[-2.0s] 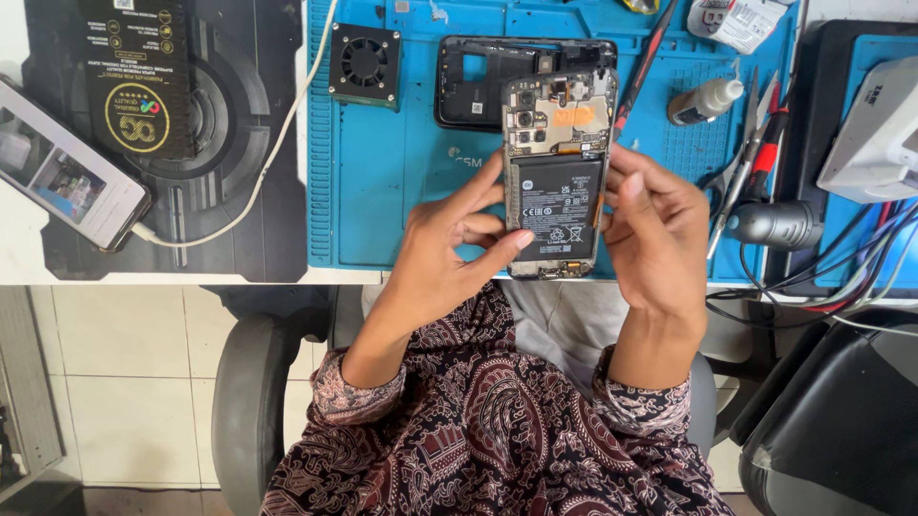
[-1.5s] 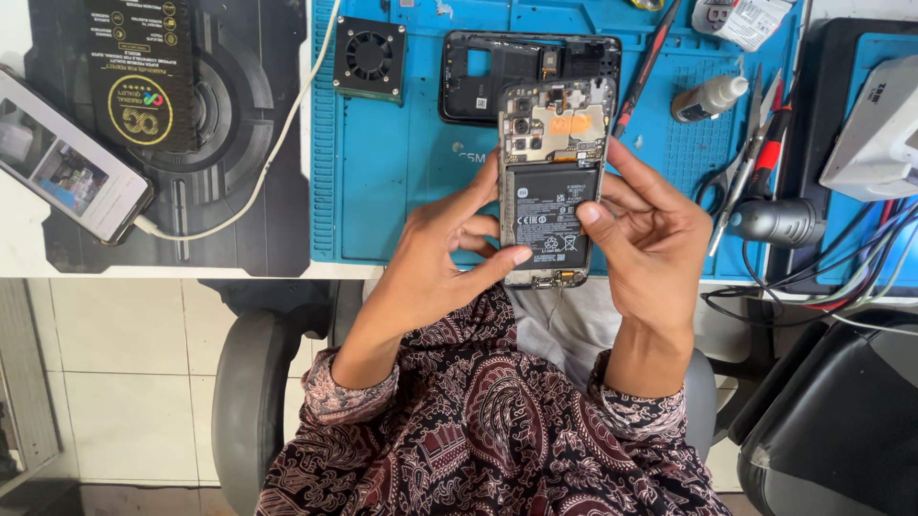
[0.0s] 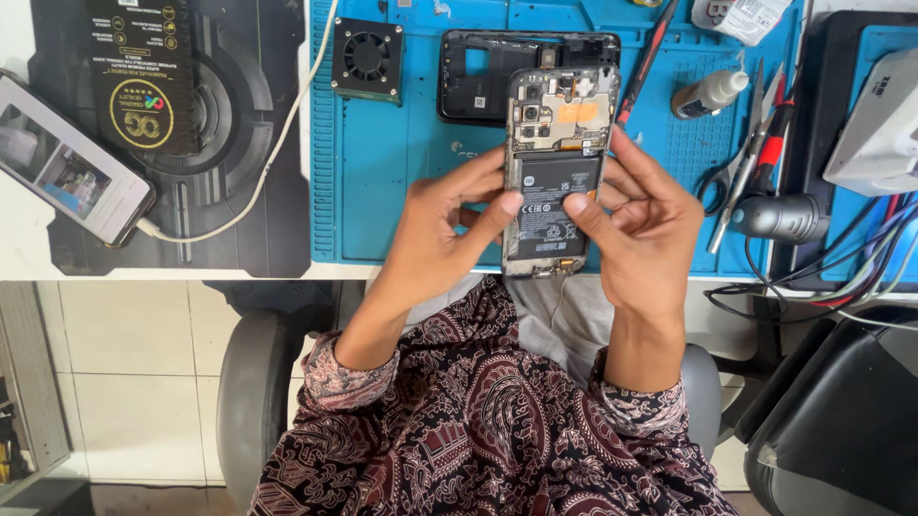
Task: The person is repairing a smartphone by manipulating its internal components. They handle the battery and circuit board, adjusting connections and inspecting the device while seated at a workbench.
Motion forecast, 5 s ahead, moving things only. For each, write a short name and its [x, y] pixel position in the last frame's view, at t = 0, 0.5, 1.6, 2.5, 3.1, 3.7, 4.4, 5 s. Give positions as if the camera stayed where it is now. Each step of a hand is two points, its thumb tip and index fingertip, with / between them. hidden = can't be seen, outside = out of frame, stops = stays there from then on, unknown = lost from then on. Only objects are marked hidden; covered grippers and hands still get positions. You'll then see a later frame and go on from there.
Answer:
opened smartphone with exposed battery and circuit board: [555, 172] [562, 171] [512, 153] [487, 226] [511, 222] stops
left hand: [514, 197]/[514, 143] [522, 257]/[506, 133] [513, 210]/[467, 135] [467, 275]/[417, 159] [486, 265]/[454, 184] [487, 269]/[454, 182] [462, 214]/[466, 184] [472, 206]/[469, 197]
right hand: [569, 202]/[612, 129] [578, 197]/[618, 127] [587, 213]/[591, 158] [578, 240]/[593, 179] [603, 227]/[592, 180] [598, 233]/[595, 183] [591, 240]/[600, 190] [590, 239]/[599, 189]

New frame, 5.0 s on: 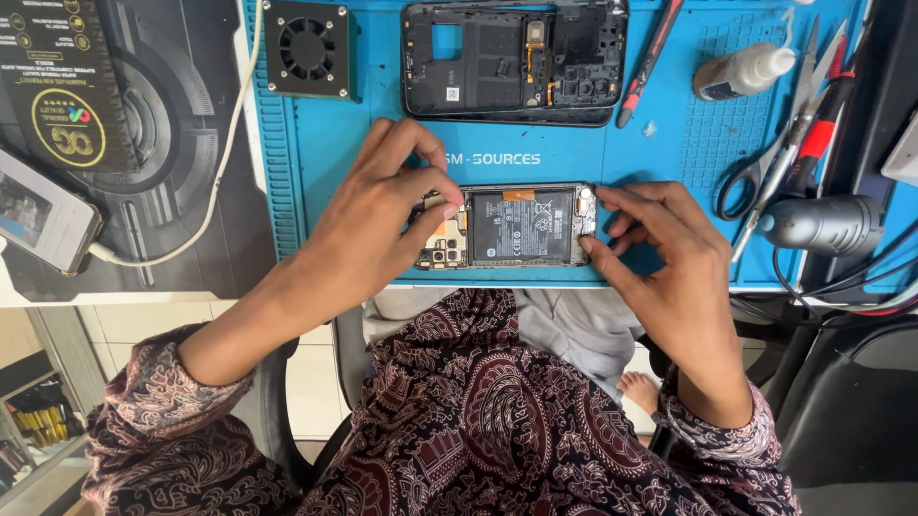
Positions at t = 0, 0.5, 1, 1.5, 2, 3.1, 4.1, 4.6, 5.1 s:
opened smartphone with exposed battery and circuit board: [503, 226] [504, 226] [505, 227] [504, 227] [505, 238] [502, 239] hidden hidden [545, 177]
left hand: [452, 214]/[447, 204] [444, 209]/[445, 203] [445, 212]/[444, 206] [448, 200]/[449, 180] [533, 203]/[569, 192] [594, 205]/[603, 185] unknown
right hand: [588, 245]/[598, 189] [590, 245]/[599, 190] [588, 245]/[598, 189] [586, 245]/[596, 190] [586, 245]/[598, 197] [583, 245]/[590, 211] unknown

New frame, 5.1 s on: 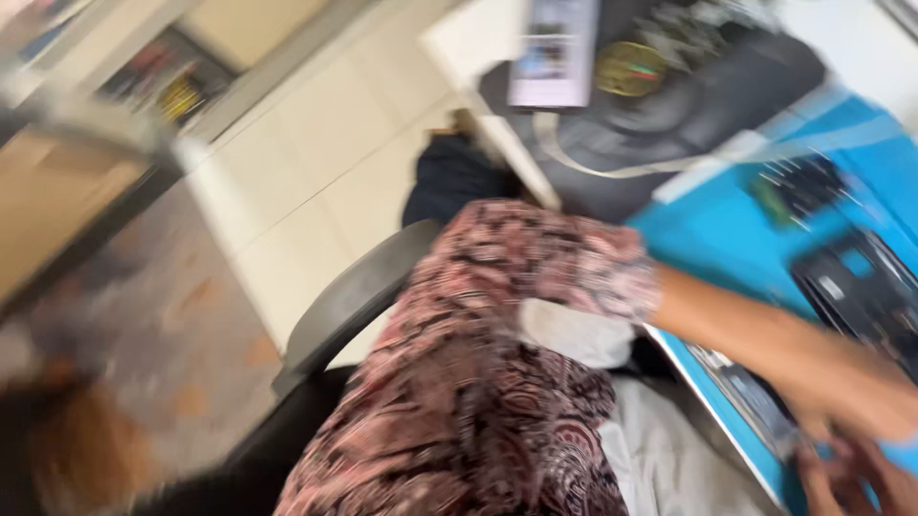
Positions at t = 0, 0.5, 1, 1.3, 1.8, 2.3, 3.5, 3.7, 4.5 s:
opened smartphone with exposed battery and circuit board: [746, 390] [703, 386] [715, 388] [716, 387] [715, 388] [718, 386] [723, 391] stops
left hand: [848, 450]/[883, 443] [759, 436]/[796, 428] [761, 431]/[798, 420] [764, 435]/[808, 425] [802, 431]/[804, 423] [788, 406]/[814, 419] [802, 426]/[807, 415] [802, 427]/[808, 417] [803, 440]/[801, 419]
right hand: [810, 418]/[843, 409] [768, 453]/[814, 446] [767, 449]/[821, 453] [762, 448]/[812, 457] [781, 467]/[806, 456] [782, 463]/[807, 451] [761, 483]/[790, 463] [758, 491]/[792, 460] [752, 489]/[790, 462]

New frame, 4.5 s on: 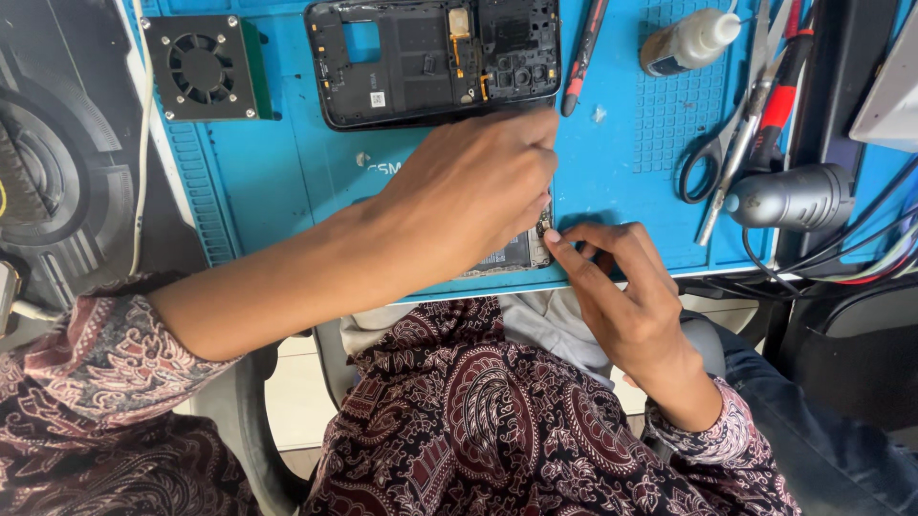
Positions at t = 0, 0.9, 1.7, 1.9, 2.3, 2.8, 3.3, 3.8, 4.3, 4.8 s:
left hand: [541, 204]/[521, 190] [543, 198]/[525, 178] [541, 229]/[539, 186] [537, 235]/[547, 179] [515, 214]/[531, 188] [510, 213]/[508, 193] [504, 222]/[508, 194] [491, 224]/[507, 189] [505, 234]/[513, 199] [525, 222]/[515, 186]

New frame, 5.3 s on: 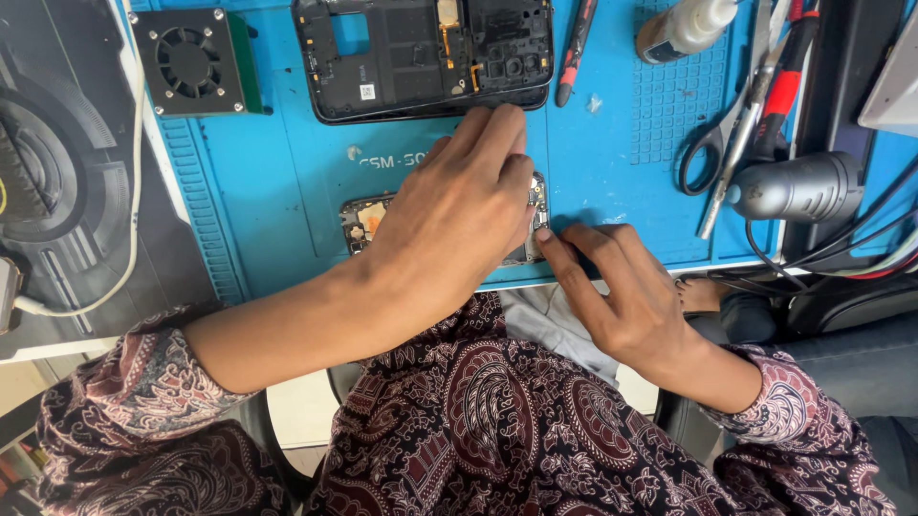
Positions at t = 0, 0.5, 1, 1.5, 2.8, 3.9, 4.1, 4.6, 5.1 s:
opened smartphone with exposed battery and circuit board: [446, 228] [444, 228] [444, 229] [444, 227] [446, 229] [448, 239] [458, 216] [412, 277] [423, 333]
left hand: [511, 215]/[504, 180] [534, 207]/[517, 166] [515, 211]/[519, 158] [488, 220]/[518, 188] [529, 236]/[512, 165] [501, 287]/[476, 212] [529, 365]/[508, 342] [544, 357]/[520, 270] [489, 318]/[565, 236]
right hand: [565, 268]/[547, 225] [566, 258]/[546, 228] [567, 249]/[544, 216] [569, 260]/[545, 217] [563, 245]/[548, 202] [545, 212]/[534, 180] [571, 201]/[561, 168] [626, 249]/[640, 213] [617, 236]/[633, 203]

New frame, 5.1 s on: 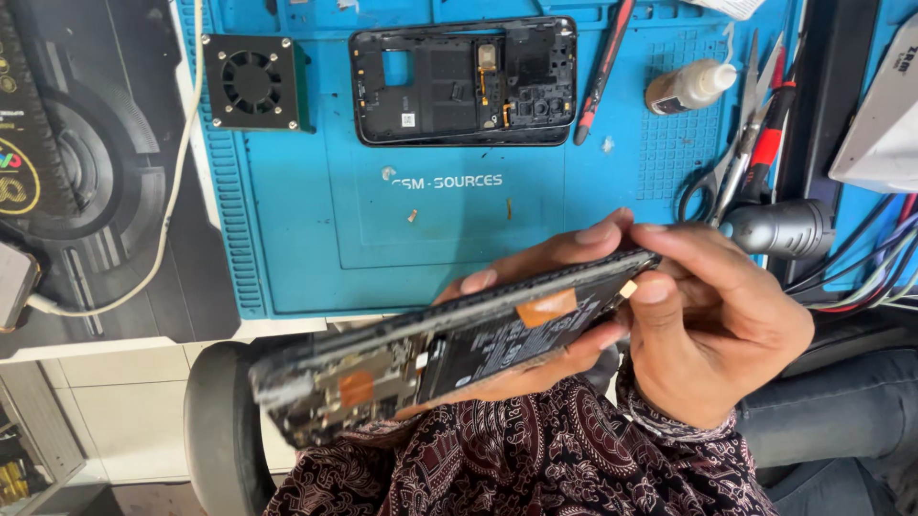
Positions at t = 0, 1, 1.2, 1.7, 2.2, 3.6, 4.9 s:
opened smartphone with exposed battery and circuit board: [459, 345] [444, 339] [443, 334] [450, 371] [450, 370] [430, 349] [458, 204]
left hand: [524, 332]/[590, 263] [586, 298]/[605, 268] [585, 298]/[605, 267] [586, 297]/[597, 272] [591, 294]/[567, 278] [580, 311]/[516, 276] [566, 299]/[584, 272]
right hand: [640, 264]/[652, 236] [626, 288]/[625, 253] [631, 290]/[625, 253] [621, 300]/[616, 269] [615, 307]/[609, 270] [603, 295]/[585, 253] [605, 295]/[591, 250]

